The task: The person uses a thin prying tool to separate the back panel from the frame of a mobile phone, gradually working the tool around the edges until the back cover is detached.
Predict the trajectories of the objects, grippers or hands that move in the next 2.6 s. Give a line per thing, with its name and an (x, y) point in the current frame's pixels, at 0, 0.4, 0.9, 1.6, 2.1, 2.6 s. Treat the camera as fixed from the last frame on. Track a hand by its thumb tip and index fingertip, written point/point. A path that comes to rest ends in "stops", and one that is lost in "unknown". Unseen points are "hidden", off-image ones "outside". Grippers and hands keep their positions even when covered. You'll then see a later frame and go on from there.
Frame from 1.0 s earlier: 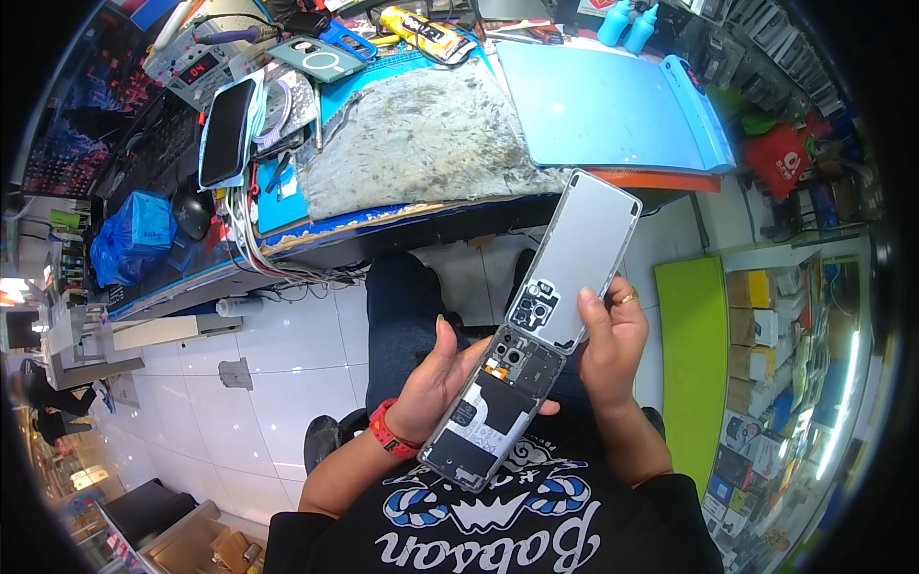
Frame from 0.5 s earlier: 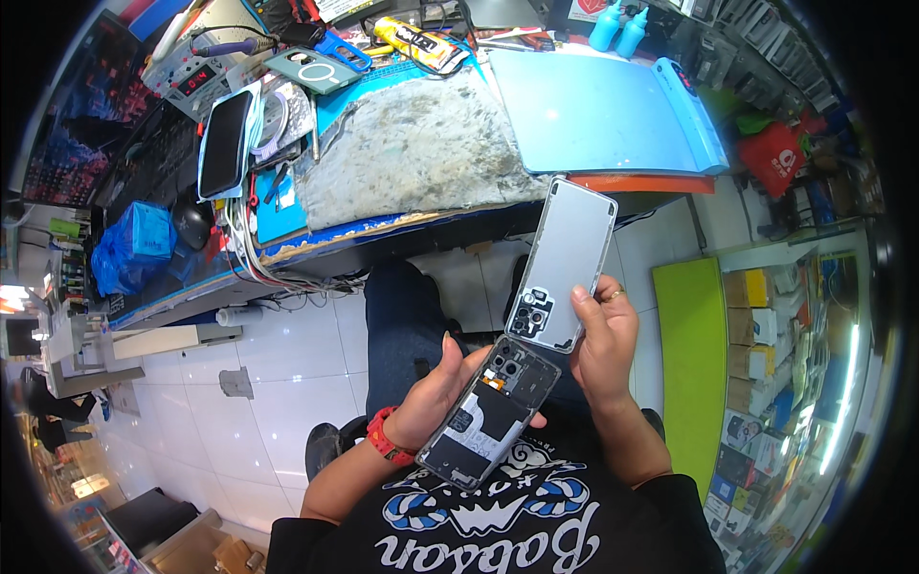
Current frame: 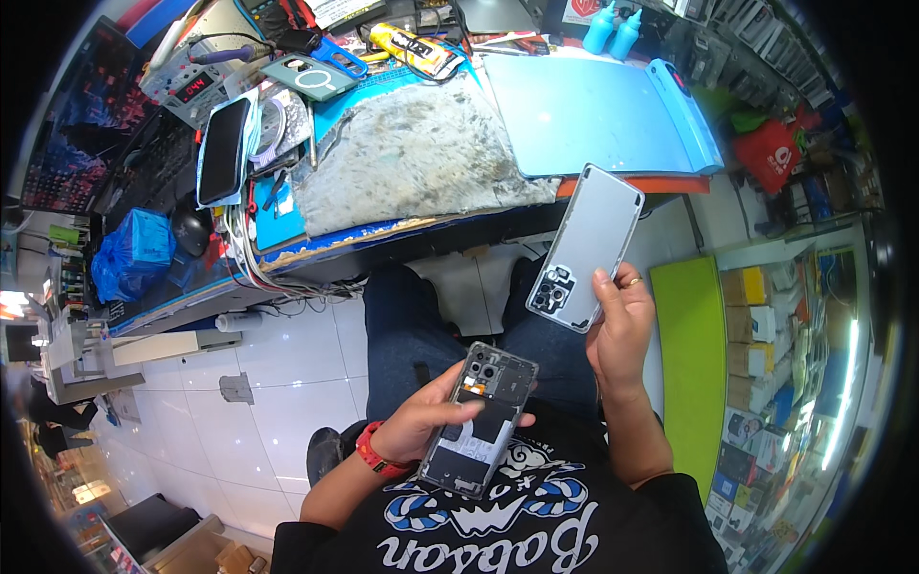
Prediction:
opened phone with exposed internals: (480, 420) (429, 365) (389, 296) (377, 303) (372, 298) (386, 268)
silver phone back cover: (586, 248) (583, 184) (419, 106) (403, 109) (404, 95) (394, 94)
left hand: (475, 397)/(509, 363) (442, 379)/(439, 323) (399, 302)/(387, 266) (384, 306)/(376, 272) (378, 303)/(369, 268) (387, 272)/(382, 239)
right hand: (602, 273)/(597, 262) (600, 211)/(594, 209) (436, 88)/(442, 84) (431, 133)/(441, 123) (413, 118)/(417, 111) (445, 112)/(433, 104)

